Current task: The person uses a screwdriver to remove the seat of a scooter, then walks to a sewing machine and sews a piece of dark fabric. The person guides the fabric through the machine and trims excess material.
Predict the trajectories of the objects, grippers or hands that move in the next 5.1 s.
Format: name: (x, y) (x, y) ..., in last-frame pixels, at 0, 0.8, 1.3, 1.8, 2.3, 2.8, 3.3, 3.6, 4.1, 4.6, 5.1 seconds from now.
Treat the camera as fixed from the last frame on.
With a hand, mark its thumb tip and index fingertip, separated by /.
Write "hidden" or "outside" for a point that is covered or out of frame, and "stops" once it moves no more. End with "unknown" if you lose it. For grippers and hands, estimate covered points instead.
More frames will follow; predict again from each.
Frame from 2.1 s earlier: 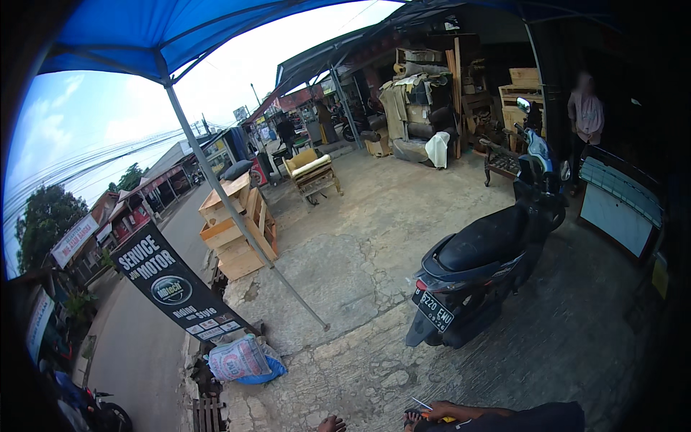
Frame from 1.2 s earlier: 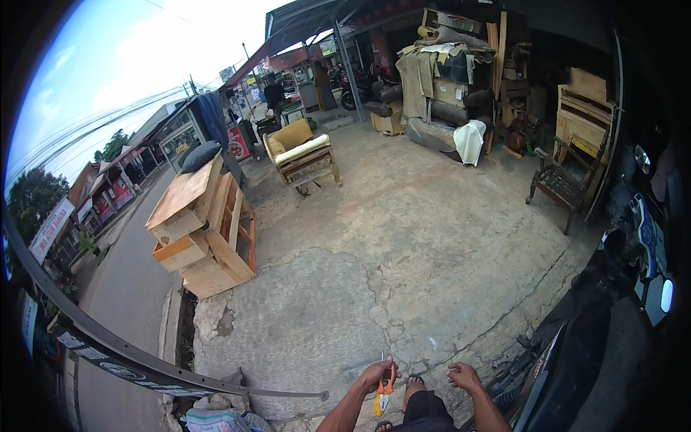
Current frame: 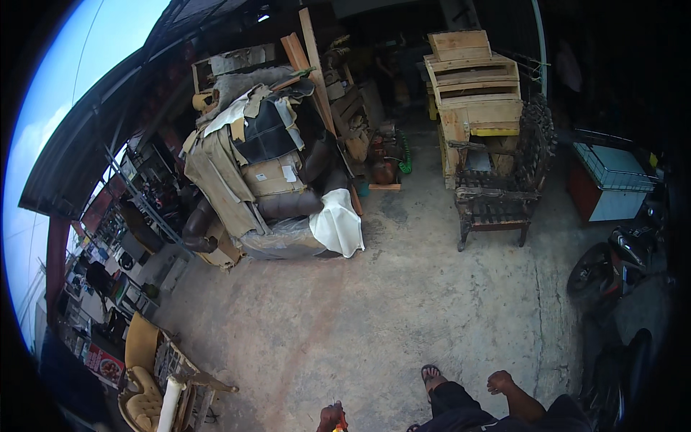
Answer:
orange pliers and yellow screwdriver: (339, 421) (395, 217) (413, 160) (417, 116) (417, 98) (410, 78) (388, 87) (377, 96) (375, 93) (375, 94) (379, 87)
large dark grey fabric panel: hidden hidden hidden hidden hidden (408, 51) (408, 51) (408, 51) (405, 52) (412, 56) (419, 60)
left hand: (339, 403)/(343, 413) (386, 211)/(395, 217) (415, 148)/(420, 161) (384, 168)/(387, 174) (395, 142)/(396, 147) (405, 99)/(405, 102) (388, 95)/(390, 96) (378, 95)/(377, 96) (376, 92)/(376, 92) (376, 93)/(376, 94) (380, 86)/(380, 87)
right hand: (487, 381)/(486, 382) (384, 208)/(385, 213) (410, 158)/(409, 160) (413, 117)/(414, 120) (414, 98)/(416, 101) (408, 78)/(409, 80) (387, 79)/(384, 79) (389, 48)/(390, 49) (399, 56)/(402, 55) (410, 49)/(412, 49) (421, 49)/(423, 47)

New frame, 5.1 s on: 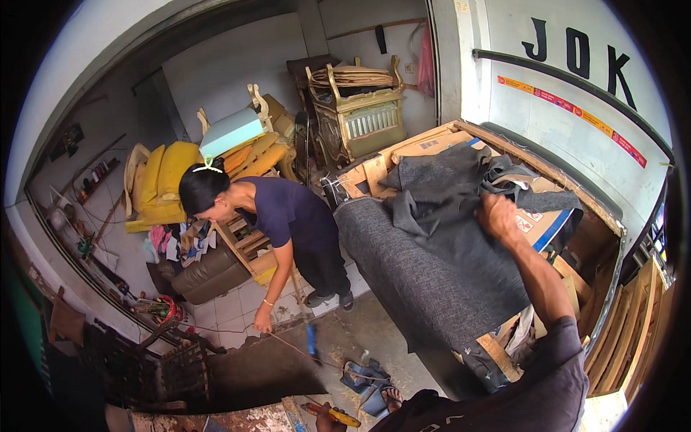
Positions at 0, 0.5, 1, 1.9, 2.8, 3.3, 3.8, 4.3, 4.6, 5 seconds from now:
orange pliers and yellow screwdriver: (329, 413) (338, 398) (324, 386) hidden outside outside (182, 372) (164, 361) (147, 402) hidden
large dark grey fabric panel: (459, 265) (502, 202) (512, 144) (389, 375) outside outside (185, 359) (157, 339) (160, 336) (167, 316)
dark grey fabric offcut: hidden hidden hidden hidden hidden hidden hidden hidden (190, 397) (139, 431)
left hand: (330, 405)/(331, 406) (333, 389)/(335, 391) (319, 377)/(322, 374) (238, 421)/(205, 425) outside outside (189, 354)/(179, 366) (164, 350)/(159, 361) (139, 391)/(142, 405) unknown
right hand: (478, 213)/(486, 203) (543, 86)/(547, 81) outside (330, 377)/(324, 366) (238, 429)/(237, 415) (209, 426)/(214, 420) (179, 362)/(185, 358) (154, 338)/(159, 336) (150, 314)/(154, 317) (145, 240)/(152, 241)

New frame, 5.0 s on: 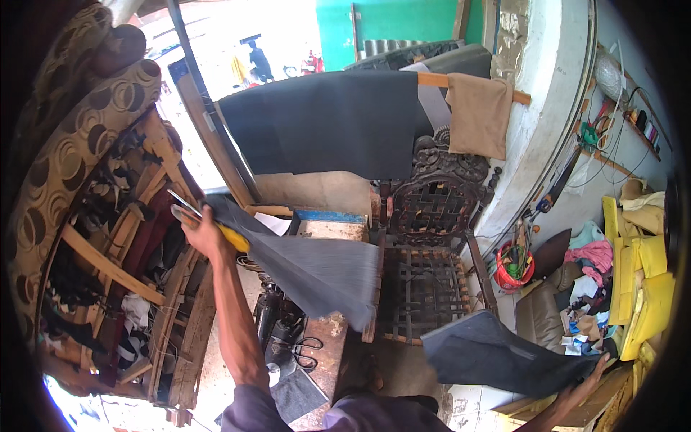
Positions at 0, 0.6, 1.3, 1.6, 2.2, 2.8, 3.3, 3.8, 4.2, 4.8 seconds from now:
orange pliers and yellow screwdriver: (211, 225) (232, 222) (344, 239) stops
large dark grey fabric panel: (497, 356) (514, 310) (467, 267) (423, 319) outside outside outside outside outside outside
dark grey fabric offcut: (308, 270) (264, 250) stops
left hand: (206, 207)/(194, 207) (225, 206)/(218, 212) (346, 234)/(334, 242) (447, 339)/(436, 307) outside outside outside outside outside outside
right hand: (607, 361)/(602, 355) (584, 283)/(575, 283) (542, 265)/(541, 273) (447, 330)/(448, 322) (318, 421)/(308, 416) (368, 400)/(371, 401) (351, 394)/(350, 397) (372, 390)/(366, 393) (407, 391)/(403, 396) (374, 386)/(378, 375)

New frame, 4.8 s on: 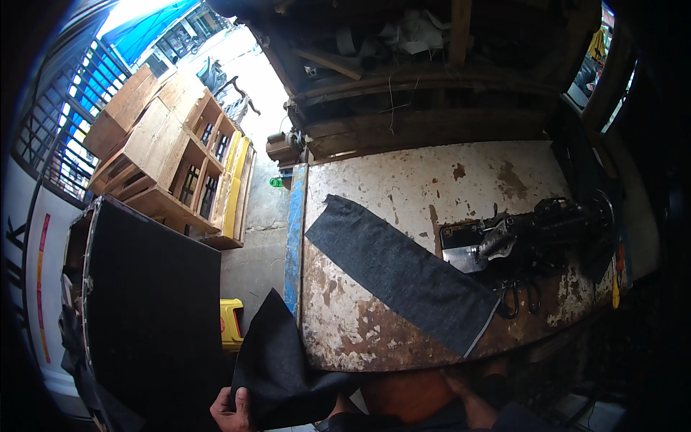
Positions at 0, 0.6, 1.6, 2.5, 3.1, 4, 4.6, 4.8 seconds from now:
large dark grey fabric panel: (275, 362) (288, 367) (274, 265) (371, 334) (372, 358) (372, 358) (384, 305) (392, 302)
dark grey fabric strip with zipper: (402, 275) (391, 265) (489, 321) (541, 373) (443, 417) (433, 386) (380, 397) (377, 398)
left hand: (244, 388)/(250, 394) (254, 366)/(256, 354) (207, 126)/(205, 126) (432, 397)/(435, 375) (410, 420)/(414, 424) outside outside outside
right hand: (439, 367)/(451, 364) (433, 317)/(436, 296) (537, 341)/(545, 326) (554, 403)/(568, 387) outside (358, 421)/(352, 416) (391, 328)/(390, 298) (391, 329)/(395, 296)

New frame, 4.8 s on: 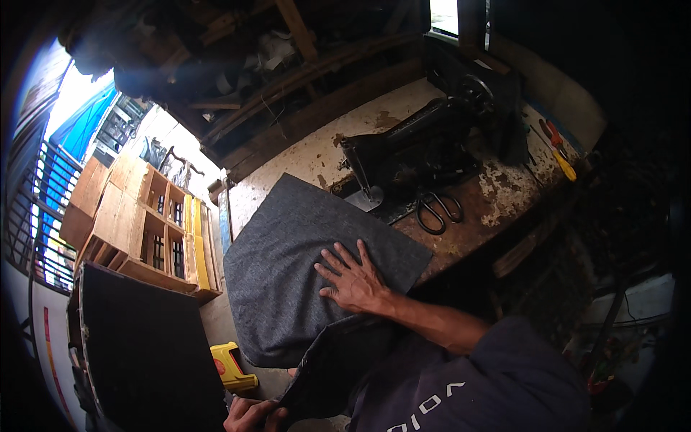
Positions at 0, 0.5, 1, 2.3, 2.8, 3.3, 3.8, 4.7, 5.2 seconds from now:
large dark grey fabric panel: (308, 265) (311, 251) (311, 251) (306, 264) (308, 258) (303, 254) (307, 258) (309, 275) (310, 291)
dark grey fabric strip with zipper: (329, 362) (280, 367) (301, 336) (337, 225) (337, 223) (336, 222) (336, 225) (351, 254) (384, 290)
left hand: (281, 408)/(273, 402) (282, 376)/(278, 359) (266, 317)/(253, 316) (296, 187)/(288, 193) (294, 185)/(288, 185) (294, 183)/(287, 181) (292, 180)/(285, 180) (321, 192)/(308, 182) (382, 232)/(370, 209)
right hand: (321, 293)/(318, 263) (305, 376)/(289, 359) (333, 318)/(336, 308) (370, 242)/(373, 242) (371, 235)/(374, 237) (376, 237)/(383, 238) (377, 237)/(384, 235) (384, 256)/(391, 253) (427, 337)/(435, 336)

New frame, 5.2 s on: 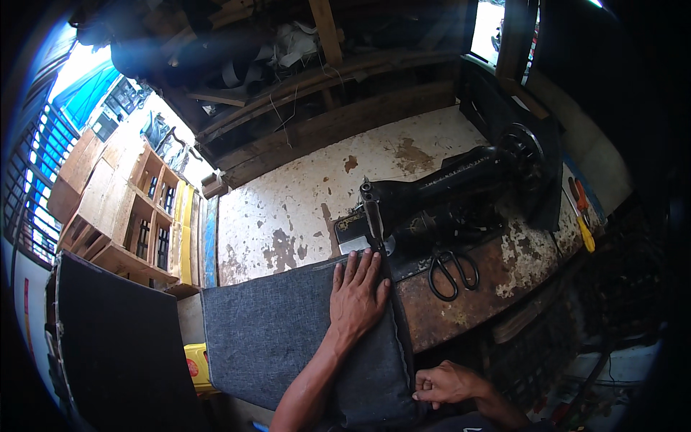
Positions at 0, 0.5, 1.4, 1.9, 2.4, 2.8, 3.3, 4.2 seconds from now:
left hand: (385, 282)/(376, 253) (386, 281)/(374, 252) (388, 279)/(381, 248) (387, 279)/(378, 250) (383, 277)/(369, 251) (382, 273)/(367, 247) (379, 265)/(364, 242) (386, 274)/(380, 252)
right hand: (415, 398)/(423, 395) (381, 243)/(389, 236) (397, 257)/(399, 254) (376, 199)/(379, 192) (411, 336)/(411, 324) (414, 340)/(413, 328) (415, 341)/(413, 328) (393, 190)/(390, 177)

